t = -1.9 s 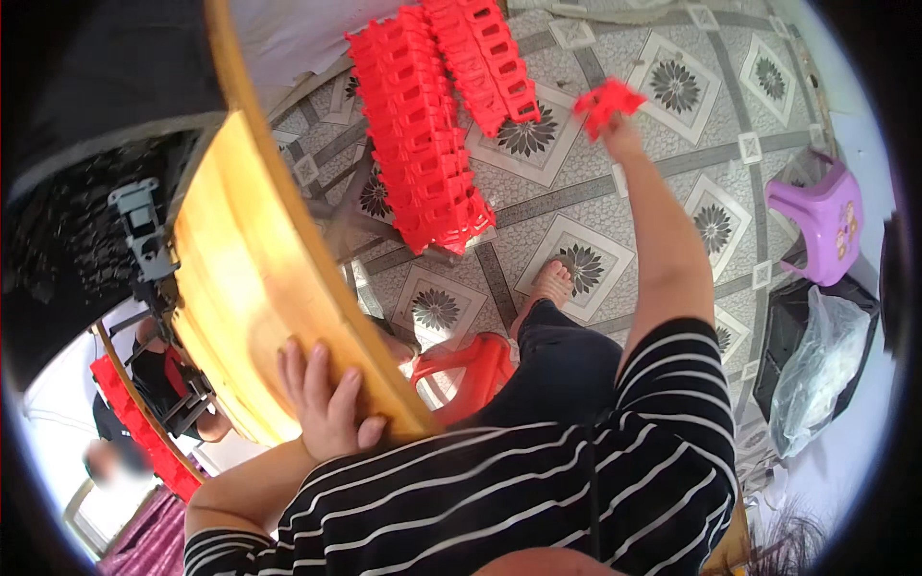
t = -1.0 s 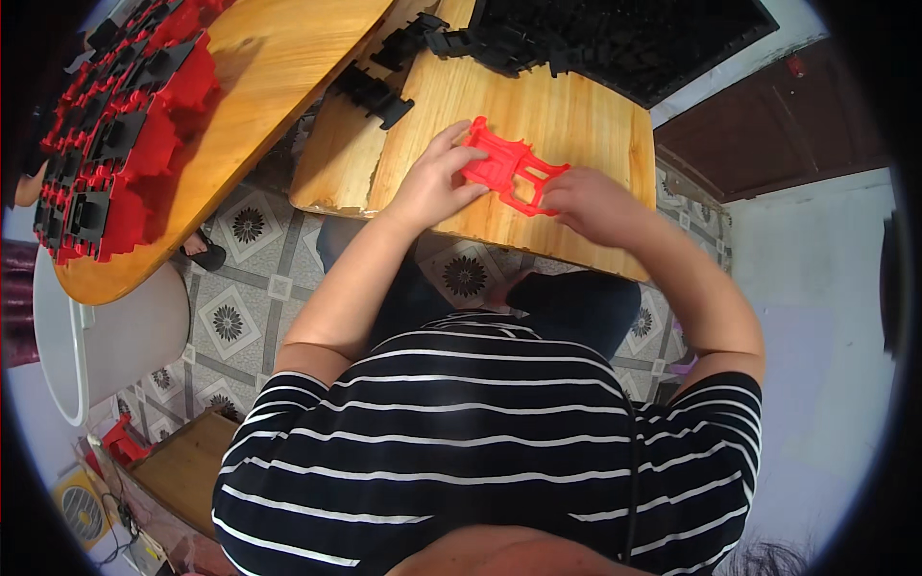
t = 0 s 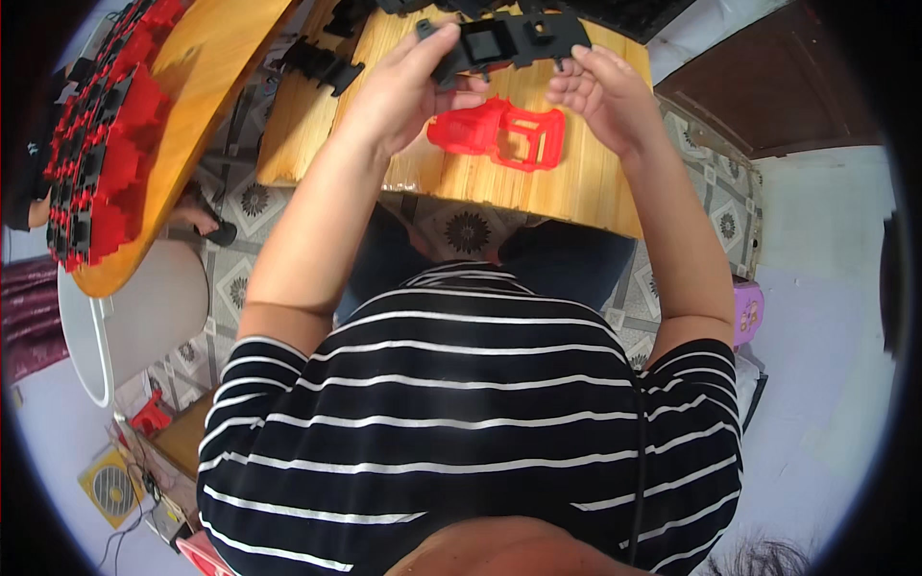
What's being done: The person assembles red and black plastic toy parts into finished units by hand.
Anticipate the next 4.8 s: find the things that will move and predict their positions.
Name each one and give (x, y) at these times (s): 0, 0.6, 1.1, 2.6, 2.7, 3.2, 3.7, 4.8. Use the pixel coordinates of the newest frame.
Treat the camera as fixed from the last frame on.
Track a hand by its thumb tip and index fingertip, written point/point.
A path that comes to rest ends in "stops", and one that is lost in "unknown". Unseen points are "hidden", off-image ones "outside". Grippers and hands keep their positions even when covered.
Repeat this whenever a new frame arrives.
red plastic toy car body: (497, 134) (498, 132) (531, 144) (507, 155) (508, 155) (515, 150) (510, 148) (521, 146)
black plastic toy chassis: (504, 40) (620, 104) (581, 101) (508, 120) (509, 120) (511, 105) (508, 119) (521, 123)
left hand: (442, 37)/(453, 33) (454, 112)/(429, 39) (495, 248)/(500, 171) (479, 149)/(466, 136) (481, 148)/(468, 136) (481, 150)/(469, 139) (486, 152)/(471, 141) (470, 140)/(471, 128)
right hand: (584, 45)/(570, 52) (614, 104)/(605, 88) (586, 94)/(584, 85) (519, 154)/(508, 121) (519, 155)/(511, 119) (509, 129)/(511, 93) (515, 136)/(500, 98) (495, 154)/(503, 110)

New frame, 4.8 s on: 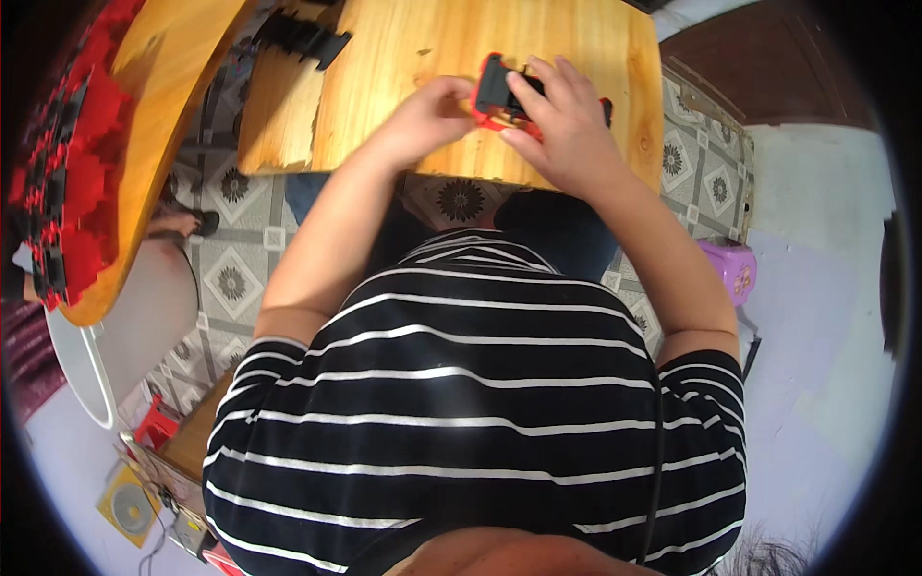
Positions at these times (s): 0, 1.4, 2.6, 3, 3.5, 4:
red plastic toy car body: (530, 118) (375, 65) stops
black plastic toy chassis: (533, 95) (377, 41) stops
black plastic toy chassis: (303, 37) (299, 75) (551, 117) (558, 119) (559, 118) (642, 59)
red plastic toy car body: hidden hidden hidden hidden (597, 154) (658, 116)
red plastic toy car body: hidden hidden hidden hidden (600, 153) (668, 135)
left hand: (472, 112)/(471, 98) (346, 97)/(301, 75) (540, 180)/(543, 127) (556, 186)/(552, 127) (556, 177)/(548, 129) (653, 156)/(606, 39)
right hand: (504, 127)/(512, 80) (553, 106)/(598, 62) (591, 145)/(597, 126) (589, 111)/(589, 104) (597, 172)/(610, 156) (697, 190)/(690, 175)

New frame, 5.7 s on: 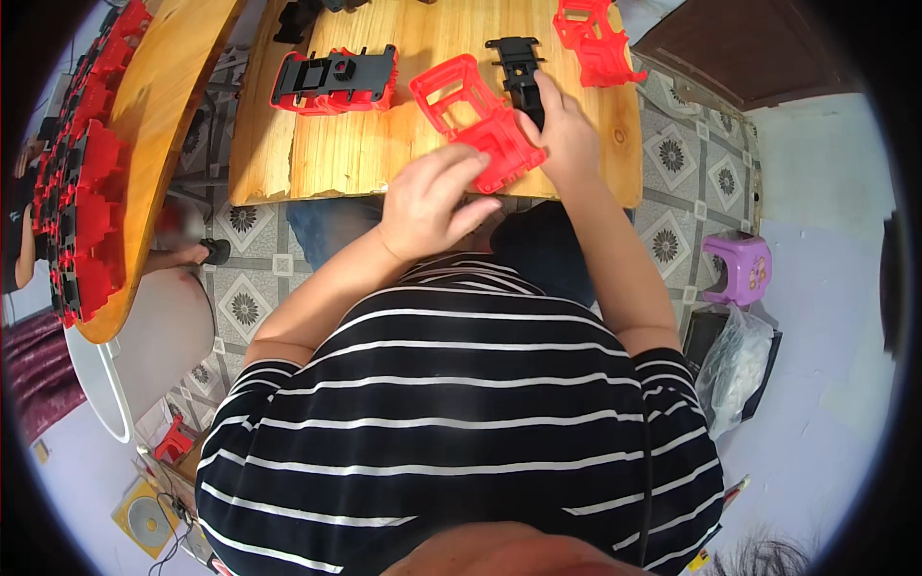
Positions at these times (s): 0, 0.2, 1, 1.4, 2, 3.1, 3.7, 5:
red plastic toy car body: (334, 96) (334, 96) (334, 96) (334, 96) (334, 96) (334, 96) (337, 91) (114, 104)
black plastic toy chassis: (336, 72) (336, 72) (336, 72) (336, 72) (336, 72) (336, 72) (324, 75) (92, 101)
black plastic toy chassis: (521, 79) (588, 80) (485, 90) (465, 97) (493, 115) (451, 150) (310, 131) (260, 198)
red plastic toy car body: (477, 124) (469, 122) (457, 127) (475, 129) (500, 147) (457, 176) (316, 149) (282, 216)
left hand: (497, 200)/(488, 156) (484, 184)/(474, 130) (424, 154)/(407, 123) (454, 132)/(444, 94) (477, 143)/(469, 122) (392, 139)/(406, 146) (259, 125)/(273, 126) (209, 209)/(229, 195)
right hand: (522, 115)/(542, 85) (592, 113)/(611, 79) (481, 111)/(495, 51) (454, 124)/(464, 75) (495, 142)/(478, 96) (504, 141)/(500, 120) (378, 110)/(374, 46) (128, 98)/(112, 41)

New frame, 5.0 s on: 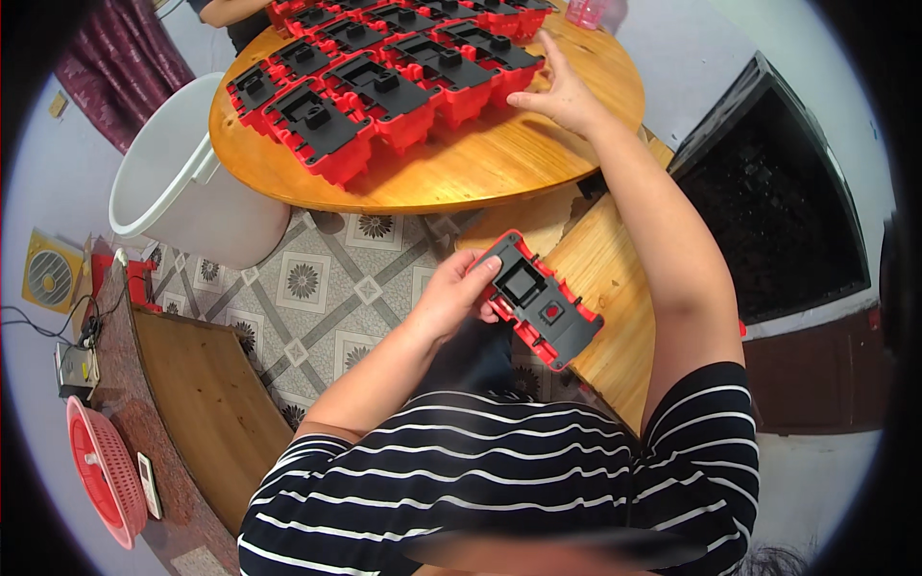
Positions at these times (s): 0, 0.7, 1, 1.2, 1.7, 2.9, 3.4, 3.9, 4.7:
black plastic toy chassis: (539, 300) (678, 92) (560, 41) (529, 38) hidden hidden hidden hidden hidden
red plastic toy car body: (527, 320) (656, 108) (560, 61) (536, 60) hidden hidden hidden hidden hidden
red plastic toy car body: (742, 330) (742, 330) (742, 330) (742, 330) (742, 330) (620, 316) (631, 345) (631, 345) (612, 332)
black plastic toy chassis: hidden hidden hidden hidden hidden (700, 260) (659, 346) (688, 320) (625, 311)
left hand: (493, 257)/(501, 259) (537, 141)/(513, 105) (512, 330)/(499, 275) (486, 342)/(474, 295) (550, 345)/(563, 301) (599, 267)/(597, 258) (653, 297)/(651, 297) (648, 343)/(651, 329) (586, 279)/(588, 284)
right hand: (512, 95)/(542, 36) (645, 136)/(690, 112) (558, 76)/(602, 51) (541, 81)/(578, 38) (564, 136)/(616, 93) (706, 278)/(716, 260) (668, 334)/(665, 322) (693, 332)/(678, 312) (624, 333)/(627, 301)

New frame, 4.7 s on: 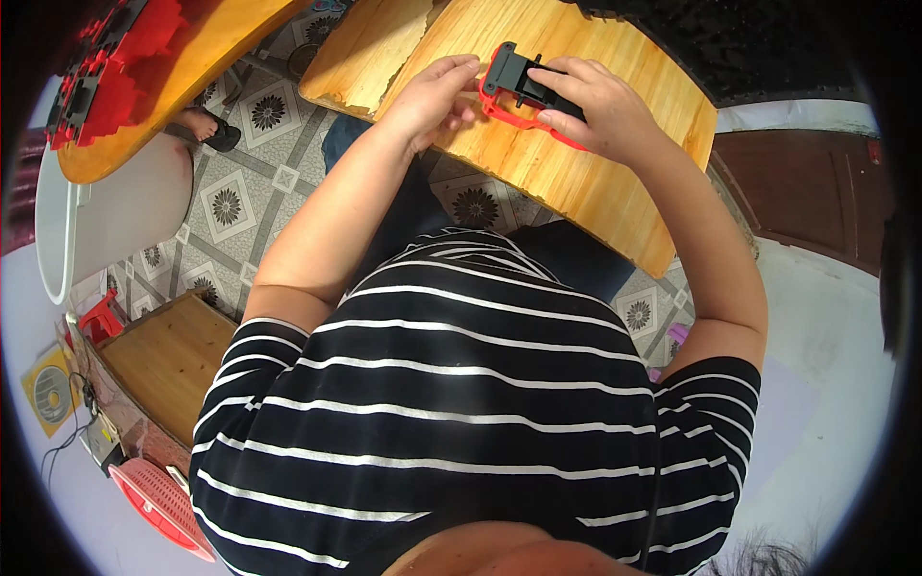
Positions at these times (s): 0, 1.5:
left hand: (472, 62)/(483, 69) (499, 57)/(514, 89)
right hand: (546, 115)/(537, 73) (596, 98)/(589, 83)

